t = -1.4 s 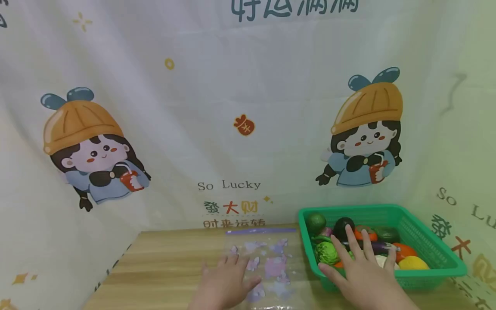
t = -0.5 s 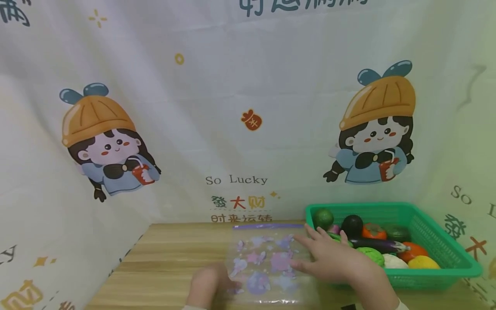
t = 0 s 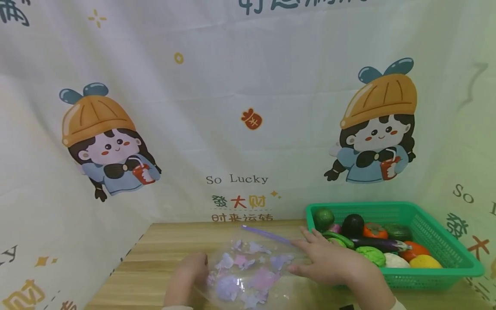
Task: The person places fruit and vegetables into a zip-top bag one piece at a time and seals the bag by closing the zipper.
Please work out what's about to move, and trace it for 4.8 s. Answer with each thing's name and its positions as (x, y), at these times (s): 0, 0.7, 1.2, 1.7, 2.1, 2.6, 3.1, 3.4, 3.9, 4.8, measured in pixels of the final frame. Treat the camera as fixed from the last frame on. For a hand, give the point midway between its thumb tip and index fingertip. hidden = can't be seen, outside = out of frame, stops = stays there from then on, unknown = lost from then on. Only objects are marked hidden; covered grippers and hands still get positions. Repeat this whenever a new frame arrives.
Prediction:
clear zip-top bag with purple zipper: (259, 256) (245, 239) (249, 241) (254, 219) (284, 261) (276, 271) (268, 253) (269, 245) (274, 250) (281, 257)
right hand: (279, 247) (281, 229) (292, 211) (292, 211) (275, 226) (267, 235) (279, 221) (293, 211) (294, 212) (293, 220)

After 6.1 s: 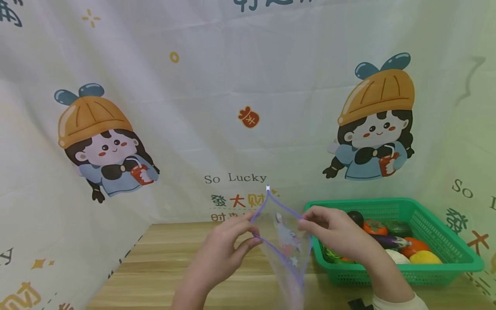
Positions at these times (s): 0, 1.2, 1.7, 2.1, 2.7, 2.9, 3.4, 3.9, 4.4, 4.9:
light green cabbage: (370, 253) (370, 253) (364, 253) (355, 238) (331, 199) (318, 207) (288, 229) (275, 287) (288, 296) (291, 300)
left hand: (253, 234) (258, 236) (258, 237) (259, 237) (256, 232) (257, 231) (256, 232) (254, 228) (243, 221) (250, 224)
right hand: (290, 220) (344, 240) (346, 245) unknown

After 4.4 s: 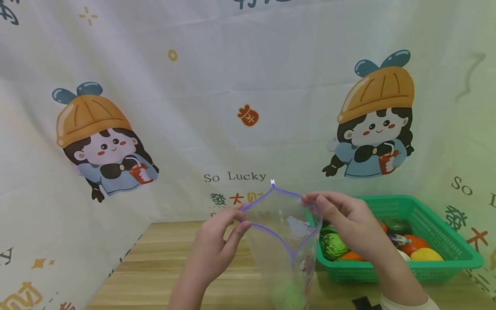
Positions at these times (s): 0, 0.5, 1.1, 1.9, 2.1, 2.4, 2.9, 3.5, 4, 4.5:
dark green oval fruit: (322, 215) (322, 215) (322, 215) (322, 215) (318, 213) (319, 211) (323, 179) (289, 203) (285, 263) (283, 297)
left hand: (243, 219) (250, 222) (251, 222) (247, 223) (248, 223) (248, 222) (250, 223) stops
right hand: (299, 196) (298, 193) (298, 196) (308, 210) (308, 210) (311, 206) (313, 176) (290, 199) (279, 208) (283, 213)

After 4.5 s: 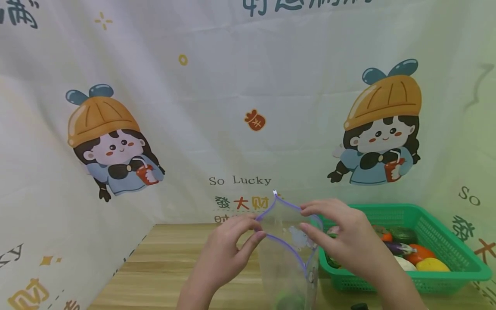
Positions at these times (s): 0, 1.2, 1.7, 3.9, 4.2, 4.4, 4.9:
green artichoke: (332, 259) (332, 259) (332, 259) (332, 259) (338, 257) (335, 241) (321, 191)
left hand: (258, 228) (251, 219) (248, 218) (255, 226) stops
right hand: (289, 218) (299, 218) (291, 212) (321, 243) (326, 246) (319, 236) (307, 187)

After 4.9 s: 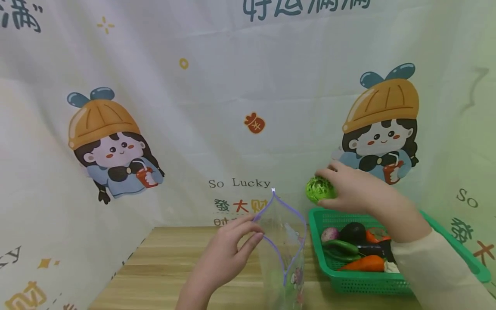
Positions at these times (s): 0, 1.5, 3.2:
green artichoke: (320, 190) (288, 235) (291, 282)
right hand: (306, 189) (274, 219) (290, 213)

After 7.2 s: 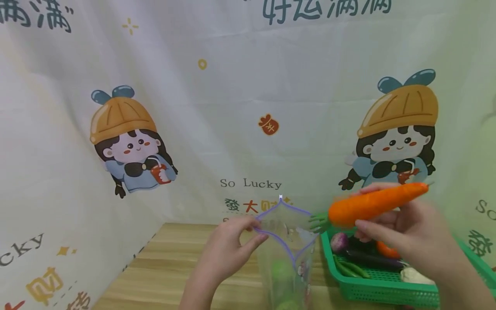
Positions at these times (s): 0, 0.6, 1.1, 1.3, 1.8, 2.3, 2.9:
orange carrot: (372, 203) (306, 235) (287, 276) (292, 272) stops
right hand: (343, 202) (293, 224) (285, 236) (287, 236) (294, 232) (297, 232) (301, 232)

